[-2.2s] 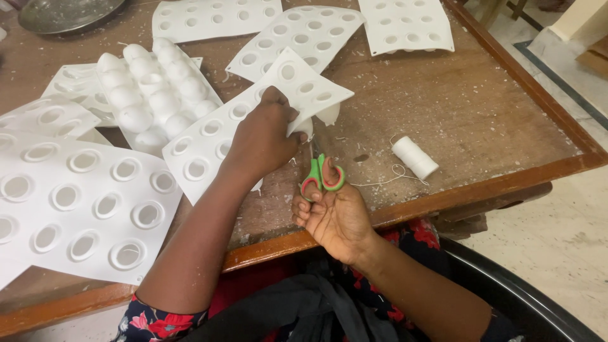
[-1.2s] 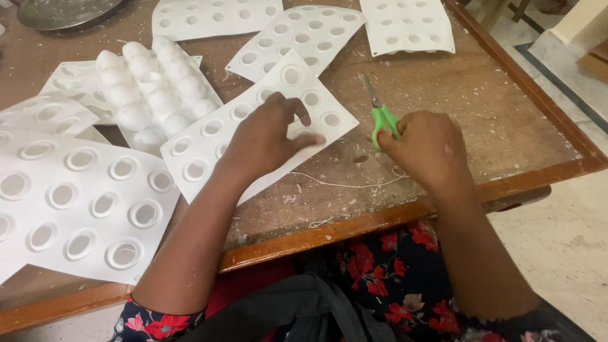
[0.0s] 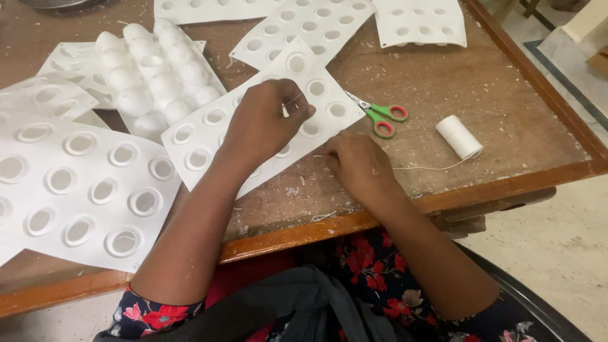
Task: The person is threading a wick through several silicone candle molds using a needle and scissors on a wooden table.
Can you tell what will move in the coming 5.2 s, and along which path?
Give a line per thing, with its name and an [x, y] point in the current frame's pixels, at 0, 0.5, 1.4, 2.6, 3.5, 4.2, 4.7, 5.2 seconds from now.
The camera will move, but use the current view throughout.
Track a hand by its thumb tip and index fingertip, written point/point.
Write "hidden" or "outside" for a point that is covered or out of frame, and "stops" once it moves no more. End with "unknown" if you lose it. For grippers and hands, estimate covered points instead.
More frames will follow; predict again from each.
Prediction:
long metal needle: [295, 99] [312, 116] [340, 145] [299, 82] [317, 150] [342, 166] [341, 163] [342, 158]
white wick strand: [409, 168] [327, 142] [351, 151] [356, 139] [363, 143] [359, 128] [363, 120] [362, 118]
left hand: [311, 111]/[300, 111] [329, 122]/[320, 146] [320, 151]/[319, 144] [310, 94]/[321, 92] [326, 142]/[330, 144] [351, 140]/[352, 139] stops
right hand: [328, 159]/[330, 156] [336, 142]/[343, 139] [327, 151]/[328, 133] [341, 141]/[341, 141] [345, 144]/[345, 138] [359, 130]/[361, 126] stops

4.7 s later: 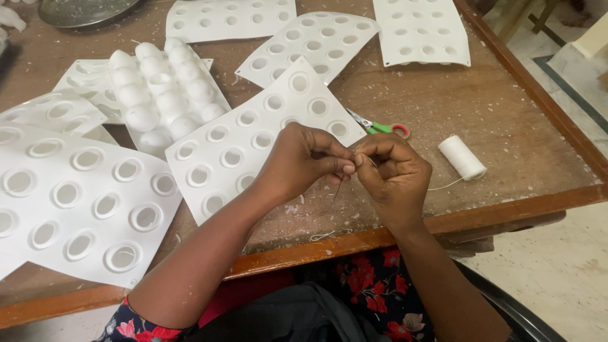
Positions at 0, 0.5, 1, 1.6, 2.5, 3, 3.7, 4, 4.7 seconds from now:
long metal needle: [338, 187] [339, 182] [339, 179] [340, 178] [338, 192] [351, 200] [346, 167] [383, 120] [351, 139]
white wick strand: [353, 155] [352, 154] [349, 155] [348, 157] [344, 155] [427, 183] [437, 204] stops
left hand: [348, 164]/[352, 160] [348, 165]/[351, 160] [345, 164]/[348, 158] [348, 167]/[345, 165] [341, 162]/[345, 145] [327, 145]/[330, 138] [326, 151]/[330, 145] [302, 128]/[300, 121] [300, 149]/[302, 109]
right hand: [357, 156]/[360, 155] [355, 157]/[358, 155] [355, 156]/[354, 154] [353, 160]/[352, 156] [350, 158]/[345, 161] [348, 167]/[343, 160] [361, 169]/[356, 170] [384, 147]/[374, 152] [360, 161]/[348, 154]

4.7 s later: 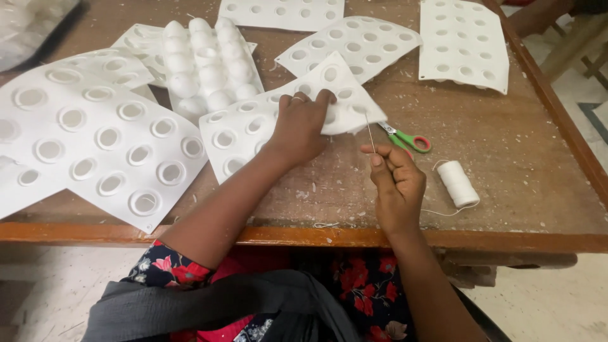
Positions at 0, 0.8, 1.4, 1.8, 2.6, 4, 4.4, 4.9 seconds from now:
white silicone candle mold: [285, 120] [286, 107] [288, 107] [287, 107] [288, 106] [295, 110] [290, 121] [291, 128]
long metal needle: [371, 135] [327, 131] [328, 128] [328, 128] [328, 127] [331, 133] [332, 139] hidden
white wick strand: [439, 213] [432, 222] [428, 217] [429, 218] [431, 222] [427, 211] [427, 217] [335, 129]
left hand: [320, 139]/[330, 102] [300, 93]/[297, 75] [301, 94]/[300, 77] [302, 95]/[301, 74] [303, 93]/[301, 77] [316, 105]/[318, 90] [320, 121]/[323, 100] [307, 98]/[314, 98]
right hand: [375, 156]/[365, 149] [340, 151]/[333, 132] [343, 153]/[334, 132] [344, 151]/[336, 132] [344, 151]/[337, 132] [342, 148]/[333, 135] [341, 147]/[337, 141] [341, 140]/[341, 139]

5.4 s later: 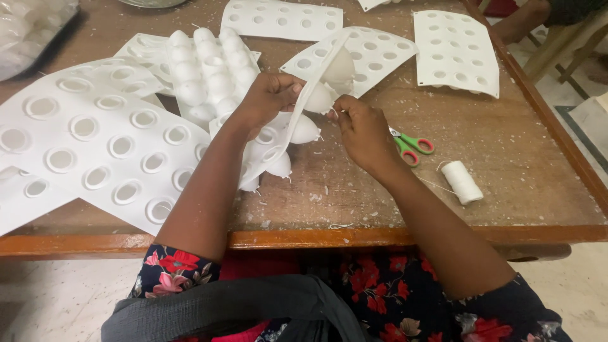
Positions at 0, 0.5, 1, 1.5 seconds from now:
white silicone candle mold: [295, 114] [297, 125] [301, 130] [302, 132]
white wick strand: [335, 113] [345, 126] [352, 132] [378, 175]
left hand: [302, 86]/[311, 89] [310, 106]/[315, 99] [311, 118]/[315, 111] [314, 123]/[321, 114]
right hand: [337, 113]/[333, 111] [345, 125]/[345, 114] [350, 125]/[349, 124] [350, 124]/[352, 97]

